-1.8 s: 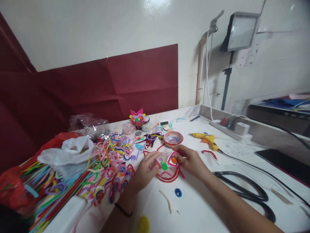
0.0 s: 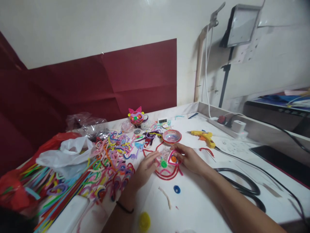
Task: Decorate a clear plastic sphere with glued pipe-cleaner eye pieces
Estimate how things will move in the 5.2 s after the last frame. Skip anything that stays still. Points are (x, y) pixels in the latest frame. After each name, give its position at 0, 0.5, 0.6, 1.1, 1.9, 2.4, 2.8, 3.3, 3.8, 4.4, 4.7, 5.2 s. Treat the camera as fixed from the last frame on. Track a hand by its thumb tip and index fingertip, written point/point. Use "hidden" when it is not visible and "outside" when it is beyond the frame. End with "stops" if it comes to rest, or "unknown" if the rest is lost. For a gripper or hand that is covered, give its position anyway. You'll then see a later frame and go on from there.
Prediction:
clear plastic sphere with green nose: (165, 159) (165, 159) (165, 159) (163, 158) (164, 159) (164, 160) (163, 160) (164, 157) (163, 157) (162, 161) (161, 164) (163, 174)
pink pipe-cleaner eye piece: (173, 159) (173, 159) (173, 158) (171, 157) (172, 157) (173, 158) (172, 159) (171, 157) (171, 157) (170, 161) (170, 167) (173, 177)
left hand: (158, 163)/(161, 154) (158, 164)/(161, 154) (158, 164)/(160, 154) (157, 163)/(157, 155) (157, 163)/(157, 154) (157, 165)/(156, 154) (156, 163)/(158, 155) (165, 159)/(159, 154) (163, 160)/(158, 154) (164, 164)/(158, 149) (165, 174)/(160, 147) (164, 184)/(173, 160)
right hand: (174, 153)/(172, 152) (173, 153)/(171, 152) (173, 153)/(172, 152) (172, 151)/(171, 150) (175, 153)/(171, 151) (174, 153)/(170, 149) (174, 153)/(170, 149) (174, 153)/(170, 148) (172, 152)/(170, 148) (171, 156)/(170, 150) (170, 161)/(169, 152) (172, 174)/(167, 156)

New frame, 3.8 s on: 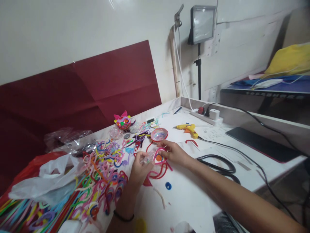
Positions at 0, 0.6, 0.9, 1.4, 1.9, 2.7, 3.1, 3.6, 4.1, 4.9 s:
clear plastic sphere with green nose: (152, 159) (151, 163) (149, 167) (150, 178) (151, 182) (150, 177) (144, 174) (146, 167) (143, 163) (137, 161)
pink pipe-cleaner eye piece: (159, 157) (158, 162) (157, 168) (159, 178) (159, 183) (157, 178) (153, 175) (157, 150) (157, 164) (147, 163)
left hand: (152, 161)/(147, 157) (153, 166)/(147, 152) (154, 176)/(148, 150) (153, 187)/(157, 162) (153, 190)/(159, 176) (153, 186)/(153, 168) (154, 188)/(143, 156) (139, 161)/(139, 152) (135, 159)/(137, 159) (130, 158)/(133, 152)
right hand: (159, 152)/(158, 149) (156, 157)/(157, 151) (156, 163)/(156, 153) (157, 177)/(153, 158) (163, 191)/(152, 163) (155, 179)/(151, 173) (151, 172)/(154, 168) (159, 148)/(161, 147) (157, 163)/(161, 154) (145, 166)/(153, 164)

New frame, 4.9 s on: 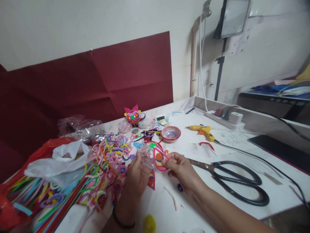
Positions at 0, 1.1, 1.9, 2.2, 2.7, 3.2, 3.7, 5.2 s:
clear plastic sphere with green nose: (149, 156) (147, 160) (158, 172) (158, 171) (160, 167) (165, 169) (171, 175) (163, 157)
pink pipe-cleaner eye piece: (160, 159) (154, 168) (154, 189) (153, 189) (160, 179) (165, 180) (170, 192) (157, 162)
left hand: (142, 151)/(145, 146) (151, 163)/(141, 146) (156, 178)/(151, 148) (156, 179)/(152, 148) (149, 180)/(154, 153) (160, 189)/(157, 157) (165, 221)/(164, 168) (154, 163)/(152, 161)
right hand: (160, 162)/(167, 161) (159, 152)/(162, 146) (166, 183)/(149, 158) (165, 184)/(150, 161) (170, 173)/(156, 151) (175, 178)/(159, 152) (185, 188)/(164, 154) (170, 167)/(156, 142)

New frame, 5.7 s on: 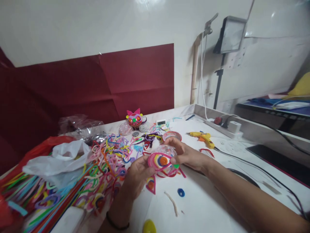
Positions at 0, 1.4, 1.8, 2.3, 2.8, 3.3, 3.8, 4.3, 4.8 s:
pink pipe-cleaner eye piece: (161, 161) (156, 156) (156, 155) (156, 155) (160, 159) (167, 171) (165, 170) (155, 161) (153, 158)
left hand: (156, 169)/(156, 160) (152, 160)/(150, 157) (150, 158)/(151, 155) (152, 158)/(151, 156) (156, 162)/(146, 151) (164, 177)/(154, 153) (159, 172)/(146, 147) (154, 161)/(141, 144) (154, 163)/(152, 161)
right hand: (171, 163)/(167, 146) (163, 155)/(167, 155) (162, 153)/(165, 154) (162, 153)/(165, 154) (167, 155)/(167, 151) (176, 162)/(169, 142) (175, 167)/(165, 136) (164, 161)/(155, 137) (161, 158)/(156, 138)

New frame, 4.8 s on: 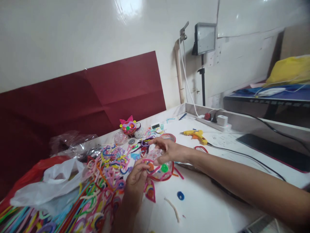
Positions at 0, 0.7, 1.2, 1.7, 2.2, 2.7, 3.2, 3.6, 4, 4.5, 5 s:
clear plastic sphere with green nose: (160, 164) (155, 166) (153, 166) (155, 167) (156, 167) (156, 168) stops
pink pipe-cleaner eye piece: (148, 166) (144, 169) (142, 169) (143, 170) stops
left hand: (149, 171)/(148, 170) (150, 169)/(144, 171) (149, 169)/(141, 171) (150, 170)/(141, 170) (150, 171)/(143, 170) stops
right hand: (154, 165)/(149, 145) (149, 168)/(146, 147) (146, 169)/(144, 148) (149, 161)/(146, 149) (151, 158)/(148, 149) (150, 159)/(149, 151) (150, 161)/(149, 153) stops

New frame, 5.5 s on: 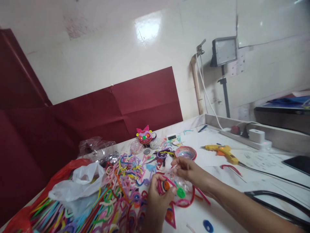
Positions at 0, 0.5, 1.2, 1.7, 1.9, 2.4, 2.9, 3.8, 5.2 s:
pink pipe-cleaner eye piece: (165, 185) (167, 186) (168, 188) (168, 188) (169, 187) (169, 187) (169, 187) (169, 188) (173, 189)
left hand: (172, 188)/(164, 183) (176, 187)/(166, 183) (178, 187)/(167, 183) (178, 188)/(168, 184) (178, 188)/(168, 184) (178, 188)/(169, 184) (178, 186)/(168, 184) (175, 184)/(168, 185) (181, 189)/(170, 180)
right hand: (172, 172)/(172, 166) (180, 175)/(177, 167) (181, 177)/(177, 168) (180, 177)/(177, 168) (180, 175)/(177, 167) (181, 176)/(177, 167) (181, 175)/(177, 167) (188, 189)/(183, 188) (194, 192)/(194, 195)

